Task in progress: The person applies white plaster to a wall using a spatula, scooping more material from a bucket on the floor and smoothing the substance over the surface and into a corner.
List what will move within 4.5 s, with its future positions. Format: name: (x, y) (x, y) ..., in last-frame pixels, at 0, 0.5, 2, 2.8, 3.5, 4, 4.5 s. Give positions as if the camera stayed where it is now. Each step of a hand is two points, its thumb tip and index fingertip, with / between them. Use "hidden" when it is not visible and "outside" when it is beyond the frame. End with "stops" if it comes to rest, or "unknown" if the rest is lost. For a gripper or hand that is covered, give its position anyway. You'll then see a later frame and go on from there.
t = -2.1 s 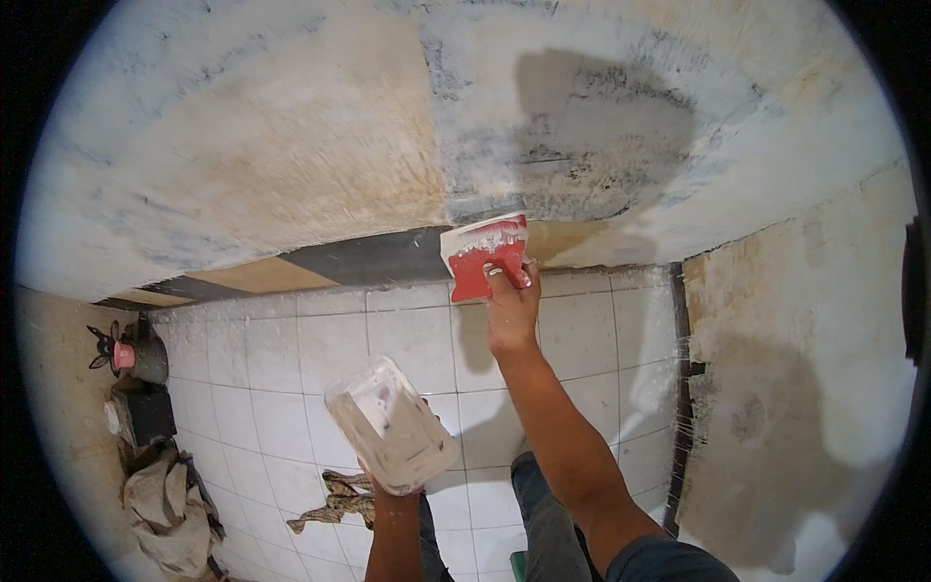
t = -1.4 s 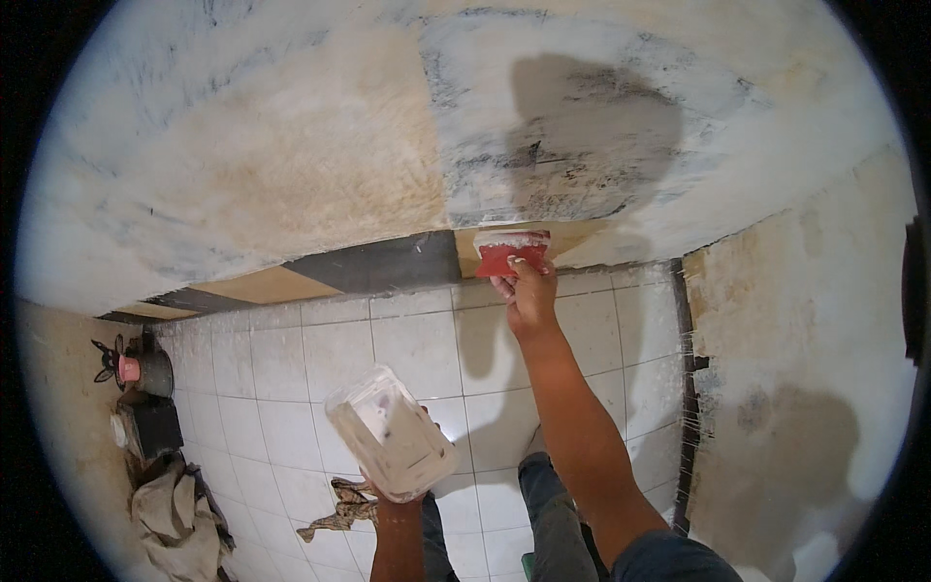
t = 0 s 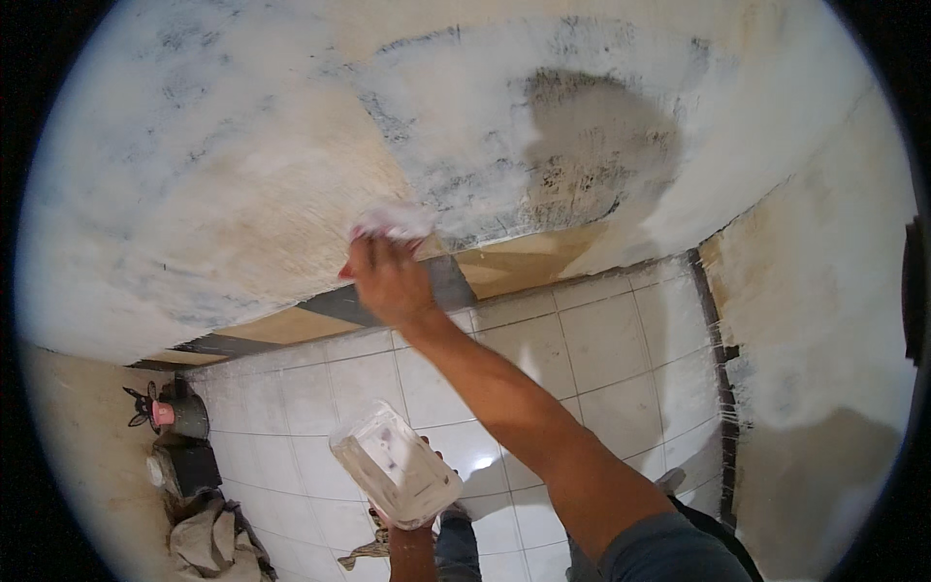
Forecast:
red plastic spatula: (387, 237) (467, 191) (515, 267) (541, 264) (501, 231) (498, 376) (443, 416)
clear plastic tub of plaster: (396, 466) (409, 472) (412, 467) (423, 468) (431, 434) (422, 416) (413, 425)
left hand: (361, 474)/(397, 435) (378, 481)/(409, 448) (382, 477)/(417, 442) (394, 472)/(422, 446) (394, 445)/(422, 405) (386, 417)/(408, 387) (365, 415)/(401, 390)
right hand: (372, 258)/(380, 244) (452, 231)/(453, 228) (506, 299)/(503, 289) (530, 293)/(531, 290) (491, 259)/(489, 238) (528, 370)/(531, 358) (454, 403)/(465, 406)

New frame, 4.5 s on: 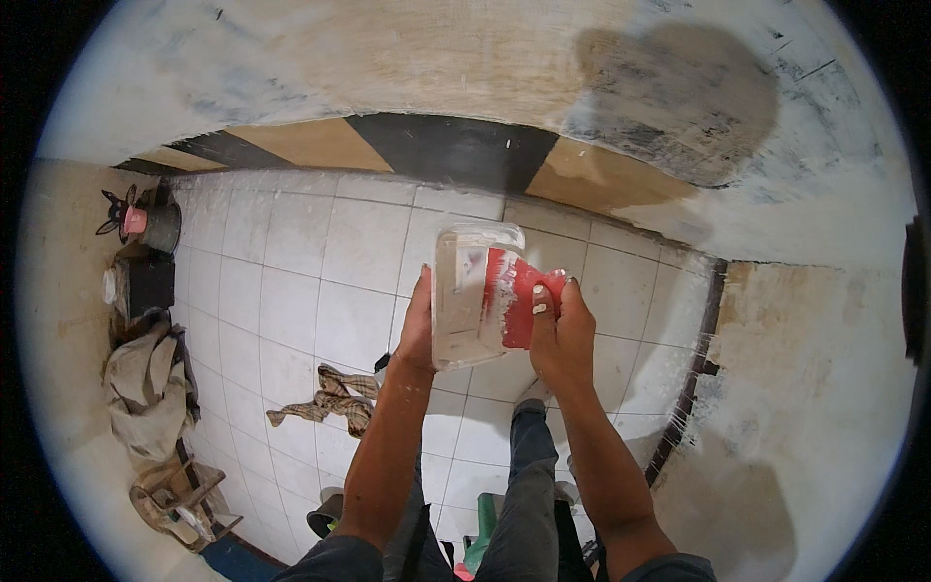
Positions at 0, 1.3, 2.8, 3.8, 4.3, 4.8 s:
red plastic spatula: (519, 298) (656, 266) (774, 189) (726, 221) (620, 115) (660, 117)
clear plastic tub of plaster: (474, 295) (603, 281) (543, 336) (510, 349) (485, 350) (470, 350)
left hand: (422, 265)/(474, 251) (574, 237)/(614, 251) (515, 313)/(546, 297) (467, 328)/(504, 308) (449, 329)/(481, 305) (438, 329)/(470, 307)
right hand: (543, 289)/(546, 296) (689, 267)/(674, 254) (765, 194)/(772, 192) (725, 224)/(729, 213) (587, 146)/(623, 139) (658, 115)/(669, 117)

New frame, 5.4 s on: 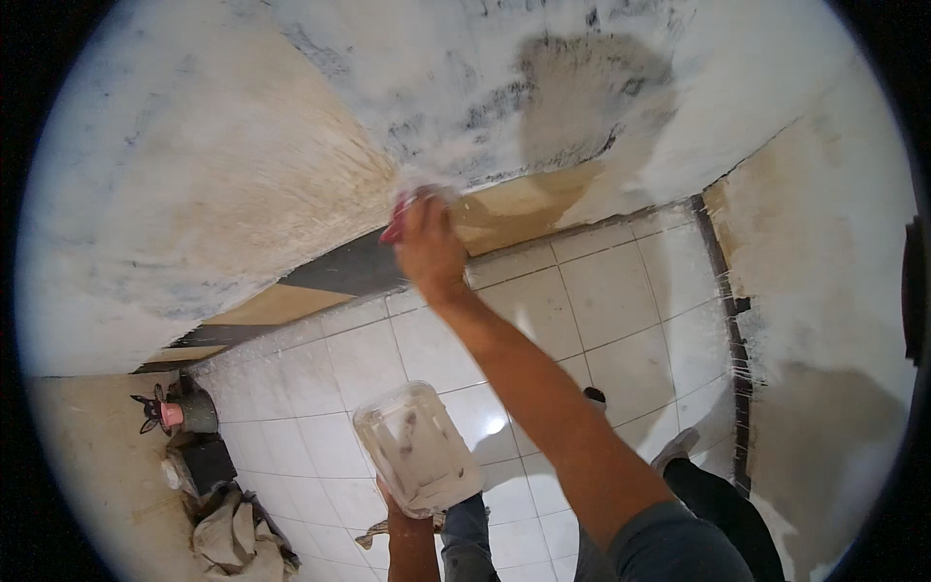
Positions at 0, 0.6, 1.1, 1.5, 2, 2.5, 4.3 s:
red plastic spatula: (413, 207) (430, 216) (591, 175) (459, 251) (594, 116) (599, 115) (502, 153)
clear plastic tub of plaster: hidden hidden (443, 448) (453, 441) (467, 431) (483, 418) hidden
right hand: (409, 229)/(418, 206) (434, 236)/(447, 209) (559, 180)/(581, 171) (459, 273)/(468, 250) (586, 125)/(594, 115) (596, 120)/(599, 112) (501, 156)/(495, 163)

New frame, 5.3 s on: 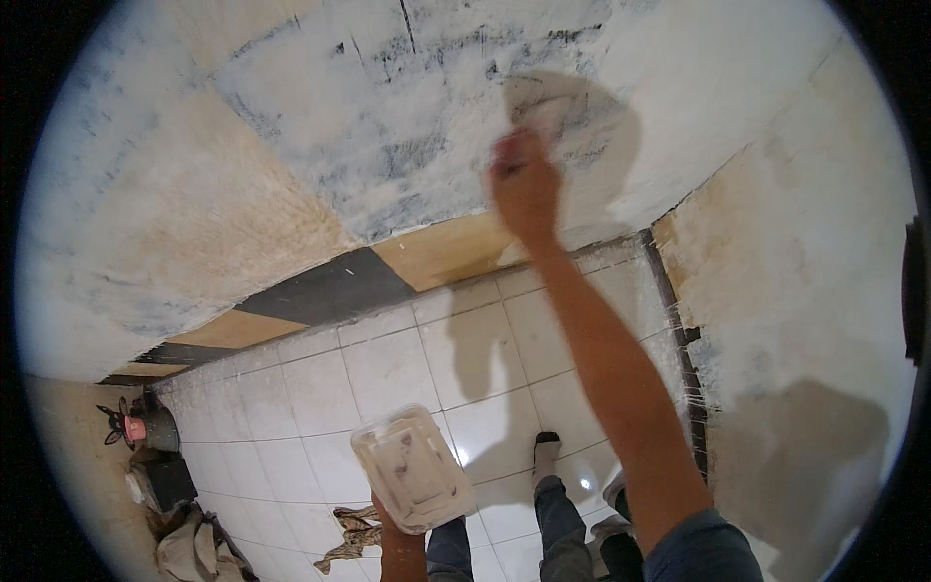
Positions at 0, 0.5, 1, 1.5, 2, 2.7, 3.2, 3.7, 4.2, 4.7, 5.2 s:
red plastic spatula: (508, 150) (561, 102) (576, 98) (273, 219) (450, 252) (425, 251) (389, 216) outside (514, 194) (609, 173) (419, 178)
clear plastic tub of plaster: (413, 470) (397, 474) (392, 474) (365, 482) (383, 481) (388, 483) (387, 482) (386, 481) (406, 476) (439, 454) (425, 457)
left hand: (372, 468)/(402, 441) (355, 474)/(383, 447) (344, 478)/(369, 443) (337, 485)/(351, 451) (373, 477)/(373, 452) (338, 484)/(372, 450) unknown
right hand: (493, 162)/(503, 145) (533, 115)/(548, 108) (549, 114)/(565, 108) (282, 255)/(270, 233) (444, 292)/(445, 279) (428, 283)/(422, 274) (388, 249)/(377, 239) (421, 56)/(394, 31) (508, 227)/(507, 217) (599, 191)/(601, 167) (427, 229)/(422, 212)

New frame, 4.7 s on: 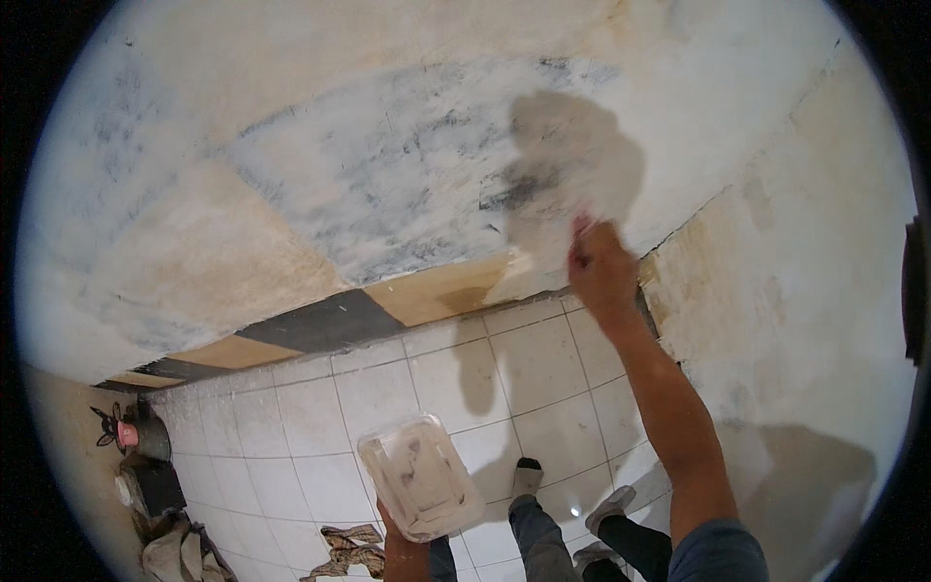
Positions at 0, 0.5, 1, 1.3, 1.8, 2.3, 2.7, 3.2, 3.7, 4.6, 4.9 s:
red plastic spatula: (583, 230) (407, 239) (580, 220) (525, 95) (548, 230) (507, 180) (582, 206) (514, 298) (534, 258) (595, 210) (470, 291)
left hand: (381, 474)/(408, 448) (367, 478)/(389, 447) unknown
right hand: (574, 246)/(575, 225) (414, 284)/(409, 271) (576, 256)/(570, 228) (494, 117)/(508, 105) (551, 253)/(540, 243) (493, 209)/(489, 191) (568, 220)/(579, 203) (510, 318)/(506, 304) (527, 277)/(524, 267) (585, 216)/(592, 220) (464, 315)/(466, 301)

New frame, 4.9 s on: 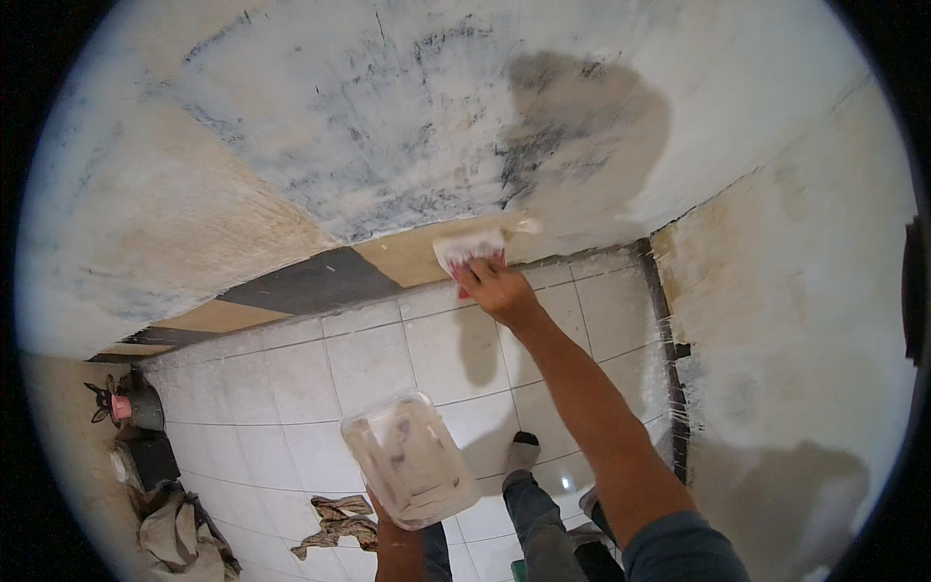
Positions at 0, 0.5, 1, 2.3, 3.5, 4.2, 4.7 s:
red plastic spatula: (471, 256) (540, 254) (454, 219) (499, 251) (477, 399) outside hidden
clear plastic tub of plaster: (409, 460) (430, 443) (418, 450) (397, 473) (371, 491) outside hidden
left hand: (364, 453)/(397, 424) (394, 433)/(416, 411) (380, 443)/(404, 420) (417, 460)/(394, 439) (322, 485)/(354, 457) (153, 561)/(184, 541) unknown
right hand: (463, 283)/(466, 267) (534, 274)/(528, 262) (452, 242)/(459, 229) (497, 272)/(491, 264) (474, 443)/(478, 439) outside unknown

